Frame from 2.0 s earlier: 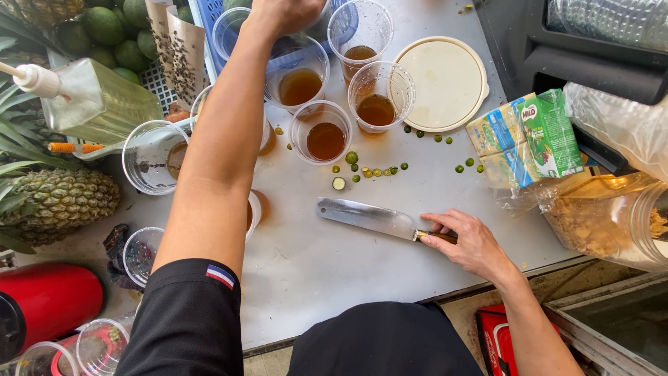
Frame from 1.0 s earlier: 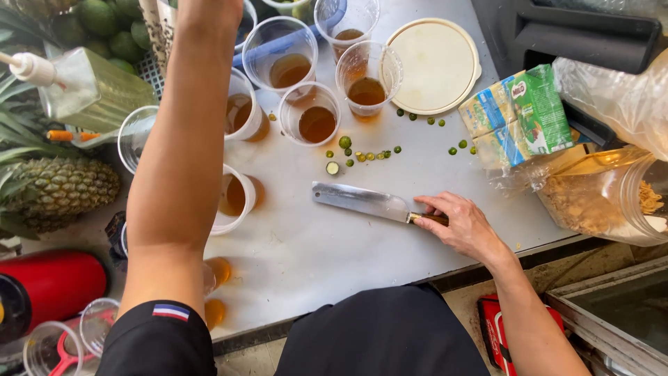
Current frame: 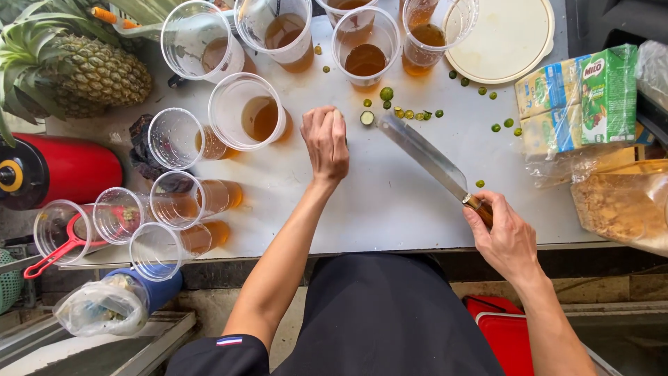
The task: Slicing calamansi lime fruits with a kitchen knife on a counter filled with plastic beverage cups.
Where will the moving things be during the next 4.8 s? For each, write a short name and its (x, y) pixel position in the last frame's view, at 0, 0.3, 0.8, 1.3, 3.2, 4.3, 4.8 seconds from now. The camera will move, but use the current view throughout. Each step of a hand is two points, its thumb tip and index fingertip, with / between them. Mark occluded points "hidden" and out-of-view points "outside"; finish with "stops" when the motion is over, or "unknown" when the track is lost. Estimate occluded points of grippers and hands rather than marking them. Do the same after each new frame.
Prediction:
kitchen knife with wooden handle: (440, 169) (436, 162) (432, 163) (412, 165) (444, 162) (455, 162) (455, 162)
bright green calamansi: hidden (371, 128) (370, 124) hidden (344, 151) stops
yellow-green calamansi with cut end: hidden (374, 110) (401, 126) (398, 117) stops
translucent plastic bag of lids: (653, 78) (653, 78) (653, 78) (653, 78) (653, 78) hidden outside
left hand: (340, 117)/(344, 125) (359, 125)/(371, 117) (388, 138)/(397, 122) (380, 138)/(389, 122) outside (557, 181)/(565, 159) (472, 162)/(475, 152)
right hand: (466, 211)/(480, 193) (434, 214)/(447, 186) (431, 222)/(447, 192) (417, 226)/(431, 195) (446, 207)/(480, 182) unknown

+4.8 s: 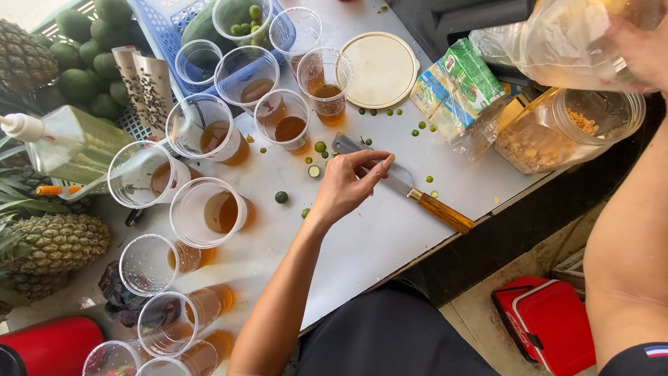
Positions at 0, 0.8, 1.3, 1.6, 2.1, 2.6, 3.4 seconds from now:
stack of clear plastic lids: hidden (352, 169) (318, 189) (321, 189) (305, 200) (282, 234) (244, 281)
clear plastic lid: hidden hidden hidden hidden (332, 93) (201, 148) (188, 222)
translucent plastic bag of lids: (569, 44) (392, 56) (392, 56) (392, 56) (392, 56) hidden hidden
left hand: (390, 163)/(390, 157) (327, 176)/(328, 129) (308, 194)/(297, 149) (311, 198)/(301, 148) (278, 203)/(294, 156) (254, 243)/(271, 189) (218, 296)/(223, 247)
right hand: (609, 30)/(595, 43) (359, 229)/(356, 165) (339, 226)/(326, 173) (339, 212)/(322, 140) (326, 129)/(323, 62) (216, 183)/(174, 129) (191, 252)/(160, 235)

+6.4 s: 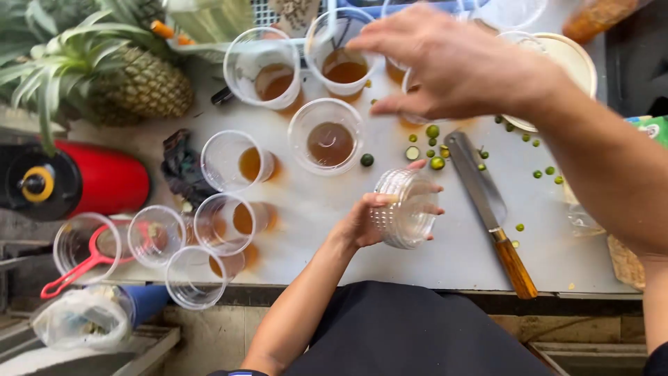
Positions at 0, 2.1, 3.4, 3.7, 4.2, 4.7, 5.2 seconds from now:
stack of clear plastic lids: (403, 209) (392, 161) (336, 178) (339, 184) (326, 195) stops
clear plastic lid: hidden hidden (348, 142) (392, 142) (380, 160) (360, 154) (372, 152)
clear plastic lid: hidden hidden (348, 142) (392, 142) (380, 160) (359, 156) (370, 155)
left hand: (382, 200)/(422, 159) (364, 148)/(396, 111) (298, 177)/(330, 131) (366, 197)/(333, 145) (345, 181)/(348, 160) (331, 168)/(353, 141) (347, 169)/(355, 139)

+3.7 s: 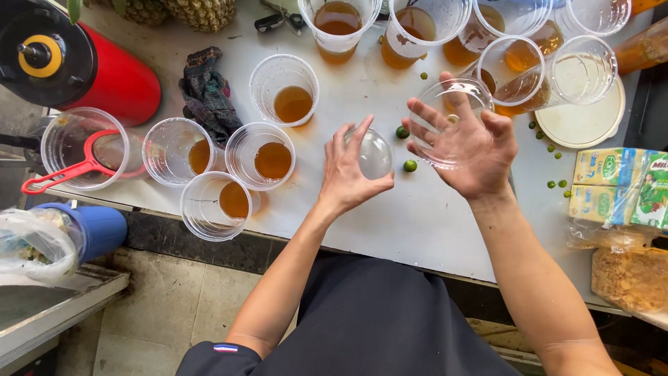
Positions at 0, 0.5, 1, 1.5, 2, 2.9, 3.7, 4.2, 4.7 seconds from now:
stack of clear plastic lids: (365, 157) (346, 167) stops
clear plastic lid: (449, 122) (413, 142) (403, 128) (415, 129) (423, 122) (333, 7) (325, 12) outside outside
clear plastic lid: (449, 122) (415, 143) (403, 131) (414, 133) (379, 210) (380, 184) (374, 182) (398, 187) (415, 185)
large plastic cup of tea: (339, 17) (339, 17) (339, 17) (339, 17) (339, 17) (339, 17) (329, 29) (483, 7) outside
left hand: (391, 177)/(371, 115) (377, 154)/(382, 134) (368, 136)/(392, 117) (388, 141)/(397, 114) (367, 146)/(401, 147) (351, 139)/(375, 137) (358, 143)/(373, 144) (391, 150)/(401, 152) (408, 149)/(416, 152)
right hand: (490, 112)/(441, 72) (454, 121)/(424, 108) (388, 161)/(389, 146) (404, 151)/(406, 151) (478, 97)/(466, 104) (318, 48)/outside (330, 49)/outside unknown

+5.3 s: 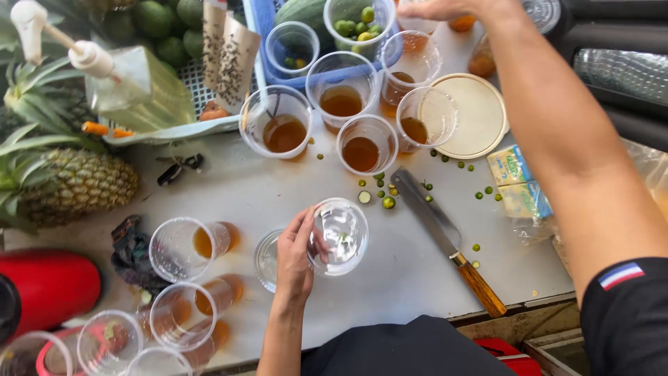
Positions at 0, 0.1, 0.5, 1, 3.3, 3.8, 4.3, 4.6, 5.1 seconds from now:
clear plastic lid: (336, 236) (324, 218) (279, 161) (285, 110) (272, 147) (263, 182) (417, 71) (587, 18) outside
large plastic cup of tea: (420, 21) outside stops
large plastic cup of tea: (279, 124) (279, 124) (279, 124) (283, 121) (274, 151) (267, 186) (411, 85) (562, 31) (515, 21)
left hand: (309, 214)/(323, 208) (294, 209)/(310, 195) (291, 180)/(309, 172) (307, 144)/(243, 123) (314, 156)/(266, 137) (315, 191)/(248, 154) (491, 133)/(420, 25) (623, 88)/outside (494, 169)/(496, 151)

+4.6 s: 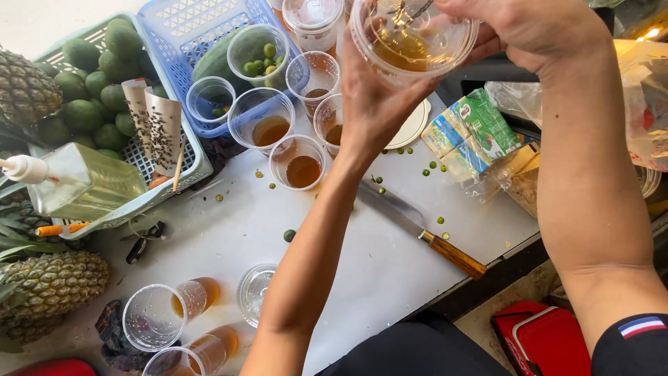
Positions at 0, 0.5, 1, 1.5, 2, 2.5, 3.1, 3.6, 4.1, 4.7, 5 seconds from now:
stack of clear plastic lids: (265, 296) (265, 296) (265, 296) (265, 296) (265, 296) (251, 307) (257, 308) (233, 327) (254, 314) stops
clear plastic lid: (414, 23) (395, 12) (396, 17) (381, 9) stops
clear plastic lid: hidden hidden hidden hidden hidden hidden hidden (246, 298) (242, 130) (229, 138) (192, 189)
large plastic cup of tea: (410, 35) (391, 33) (393, 39) (374, 31) stops
large plastic cup of tea: (264, 120) (264, 120) (264, 120) (264, 120) (264, 120) (264, 120) (264, 120) (264, 120) (262, 130) (253, 138) (220, 179)
left hand: (440, 74)/(368, 3) (416, 162)/(412, 146) (400, 171)/(401, 163) (420, 185)/(418, 164) (322, 248)/(312, 232) (282, 305)/(229, 284) (239, 315)/(247, 272) (196, 351)/(217, 289) (220, 332)/(240, 278) stops
right hand: (447, 1)/(440, 7) (414, 7)/(414, 28) (416, 17)/(410, 39) (464, 75)/(459, 64) (443, 185)/(432, 170) (284, 310)/(268, 284) (279, 349)/(235, 279) (252, 329)/(217, 253) (241, 158)/(212, 106) (245, 170)/(210, 128) (220, 215)/(153, 184)

